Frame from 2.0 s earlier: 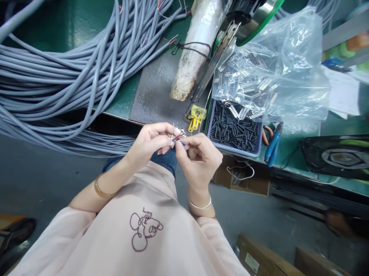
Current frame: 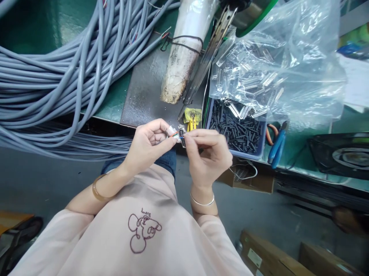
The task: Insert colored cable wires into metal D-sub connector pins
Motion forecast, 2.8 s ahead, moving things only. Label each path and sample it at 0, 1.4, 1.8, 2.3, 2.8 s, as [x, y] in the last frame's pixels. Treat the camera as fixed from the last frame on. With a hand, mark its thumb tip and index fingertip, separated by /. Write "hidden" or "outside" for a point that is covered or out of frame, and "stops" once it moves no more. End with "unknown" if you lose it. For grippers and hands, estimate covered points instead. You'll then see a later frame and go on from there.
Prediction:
metal D-sub connector: [182, 137] [180, 123] [178, 125] [178, 123] [180, 123]
gray cable with colored wire ends: [169, 136] [160, 129] [160, 129] [160, 131] [169, 127]
left hand: [184, 141]/[171, 137] [174, 124]/[167, 125] [172, 126]/[167, 127] [171, 129]/[167, 129] [179, 131]/[169, 129]
right hand: [189, 136]/[193, 143] [182, 133]/[182, 139] [180, 136]/[179, 141] [182, 133]/[182, 141] [182, 132]/[183, 138]

